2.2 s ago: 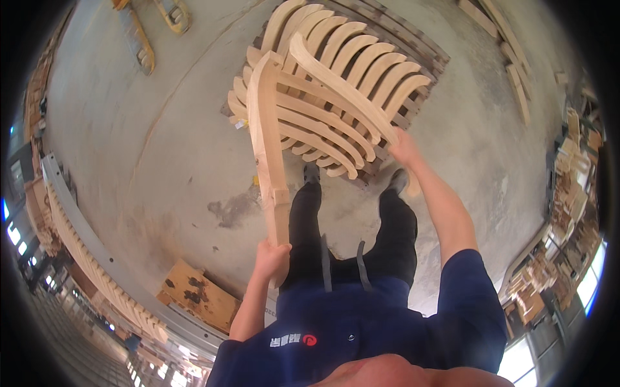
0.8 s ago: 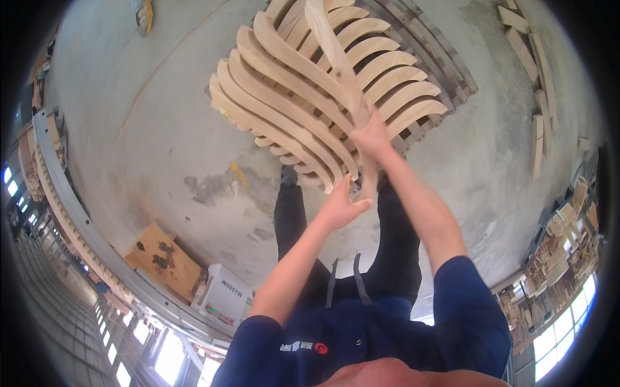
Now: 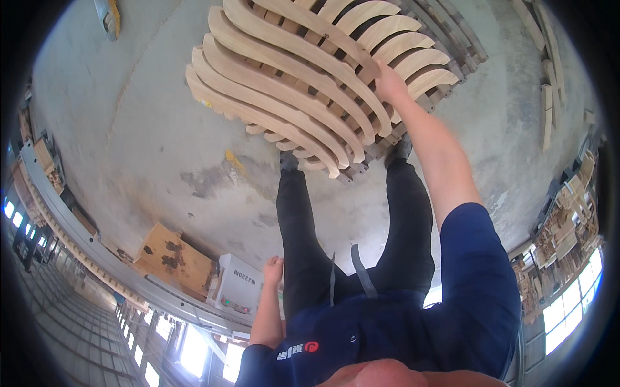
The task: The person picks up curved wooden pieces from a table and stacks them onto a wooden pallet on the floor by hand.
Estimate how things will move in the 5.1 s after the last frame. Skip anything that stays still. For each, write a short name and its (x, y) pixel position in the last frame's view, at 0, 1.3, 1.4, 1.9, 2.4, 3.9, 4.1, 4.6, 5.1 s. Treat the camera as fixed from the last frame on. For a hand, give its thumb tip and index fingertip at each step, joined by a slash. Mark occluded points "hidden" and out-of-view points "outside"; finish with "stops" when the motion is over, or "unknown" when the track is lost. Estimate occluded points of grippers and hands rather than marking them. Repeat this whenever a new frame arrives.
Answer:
curved wooden piece: (331, 36) (325, 23) stops
curved wooden piece: hidden hidden hidden hidden hidden (139, 313) (139, 313) (149, 314) (158, 323)
left hand: (281, 258)/(278, 257) (313, 280)/(313, 274) (308, 281)/(306, 276) outside outside (153, 335)/(152, 334) (164, 315)/(165, 311) (152, 295)/(161, 290) (173, 304)/(176, 302)
right hand: (377, 78)/(378, 63) (456, 232)/(456, 222) (448, 246)/(448, 236) (372, 251)/(374, 238) (262, 226)/(262, 225) (145, 296)/(142, 294) (143, 297)/(139, 296) (139, 293)/(134, 294) (141, 284)/(136, 279)

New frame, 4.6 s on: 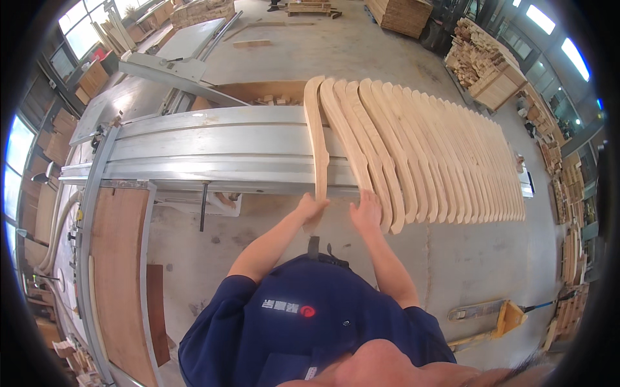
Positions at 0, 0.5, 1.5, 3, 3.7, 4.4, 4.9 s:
curved wooden piece: (318, 145) (288, 139) (251, 262) (366, 386) (360, 384) outside outside
curved wooden piece: (351, 145) (344, 145) (324, 167) outside outside outside outside
left hand: (327, 200)/(310, 195) (282, 209)/(274, 198) (291, 325)/(284, 325) (368, 347)/(372, 348) (323, 367)/(323, 363) outside outside
right hand: (355, 204)/(364, 188) (353, 207)/(363, 203) (348, 224)/(348, 223) (244, 362)/(242, 361) outside outside outside

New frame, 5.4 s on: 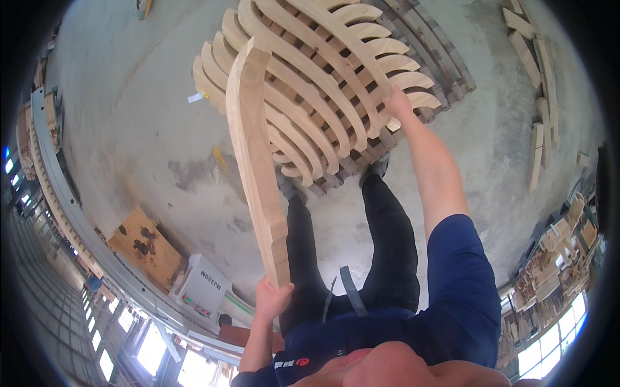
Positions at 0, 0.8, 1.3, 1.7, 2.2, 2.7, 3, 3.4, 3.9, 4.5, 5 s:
curved wooden piece: (257, 164) (353, 84) (372, 30) (373, 39) (308, 43) stops
curved wooden piece: (358, 46) (341, 43) stops
left hand: (289, 285)/(285, 278) (356, 208)/(346, 201) (279, 245)/(266, 239) (278, 284)/(273, 285) (271, 281)/(268, 280) (245, 263)/(247, 261) (226, 272)/(228, 267) (284, 313)/(284, 311) (257, 294)/(260, 292) (241, 294)/(241, 290) (187, 292)/(191, 289)
right hand: (383, 98)/(390, 87) (334, 159)/(355, 143) (393, 72)/(396, 55) (395, 71)/(405, 58) (419, 225)/(427, 218) (385, 288)/(386, 289) (385, 257)/(389, 253) (295, 228)/(298, 227) (347, 231)/(354, 226) (218, 227)/(220, 224) (126, 218)/(131, 214)

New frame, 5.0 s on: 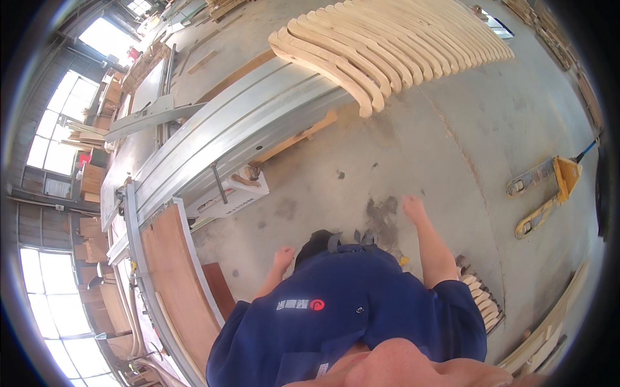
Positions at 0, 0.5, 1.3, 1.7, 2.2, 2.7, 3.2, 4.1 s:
curved wooden piece: (325, 70) (325, 70) (303, 70) (303, 71) (302, 95) (424, 85) (528, 192) (550, 261)
curved wooden piece: (336, 64) (336, 64) (319, 60) (327, 60) (434, 148) (472, 302) (391, 330) (431, 265)
left hand: (293, 250)/(294, 252) (341, 142)/(339, 139) (338, 110)/(338, 114) (339, 109)/(336, 112) (326, 99)/(329, 103) (436, 124)/(432, 127) (512, 196)/(507, 197) (550, 253)/(542, 253)
right hand: (404, 197)/(403, 199) (396, 111)/(396, 115) (343, 103)/(351, 97) (373, 124)/(380, 113) (413, 207)/(428, 191) (406, 307)/(416, 310) (361, 304)/(358, 308) (433, 243)/(430, 242)

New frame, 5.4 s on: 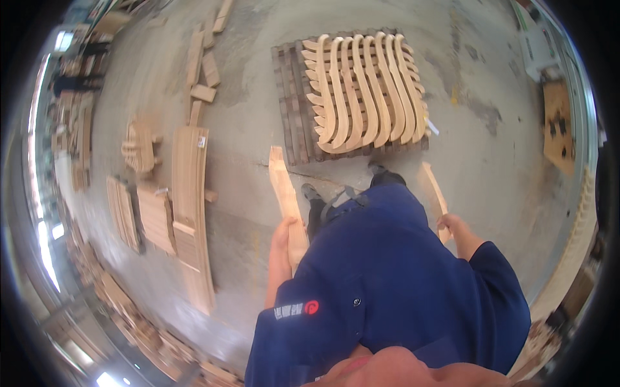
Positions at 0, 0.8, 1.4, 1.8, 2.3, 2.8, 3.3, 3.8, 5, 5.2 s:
curved wooden piece: (288, 203) (282, 135) (308, 97) (318, 89) (364, 98) (367, 113) (369, 117) (384, 117) stops
curved wooden piece: (438, 196) (409, 178) (384, 135) (374, 135) (382, 130) stops
left hand: (295, 217)/(303, 217) (260, 166)/(262, 166) (251, 129)/(254, 130) (254, 124)/(256, 122) (320, 114)/(323, 112) (330, 126)/(336, 119) (330, 128)/(336, 118) (230, 143)/(228, 138) (306, 176)/(304, 173) (385, 170)/(385, 165)
right hand: (437, 223)/(438, 222) (380, 208)/(386, 205) (354, 143)/(361, 148) (340, 137)/(343, 143) (334, 205)/(337, 208) (297, 230)/(299, 233) (292, 228)/(293, 231) (318, 239)/(318, 238) (386, 264)/(384, 262) (399, 266)/(395, 265)

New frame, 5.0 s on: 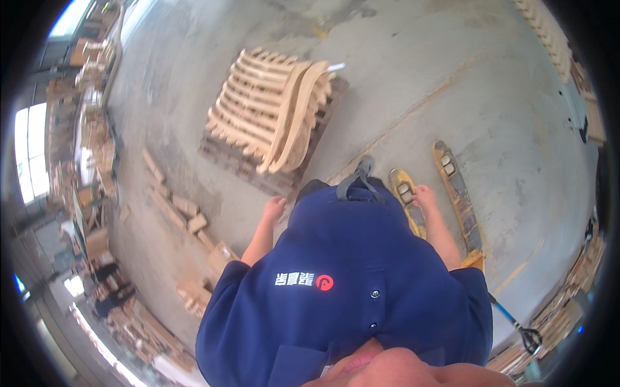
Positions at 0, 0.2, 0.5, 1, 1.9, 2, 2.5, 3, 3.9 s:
left hand: (284, 202)/(284, 201) (312, 136)/(312, 134) (322, 124)/(318, 125) (370, 21)/(368, 25) outside outside outside outside outside
right hand: (416, 190)/(415, 190) (431, 178)/(428, 181) (424, 182)/(424, 183) (454, 118)/(455, 118) outside outside unknown

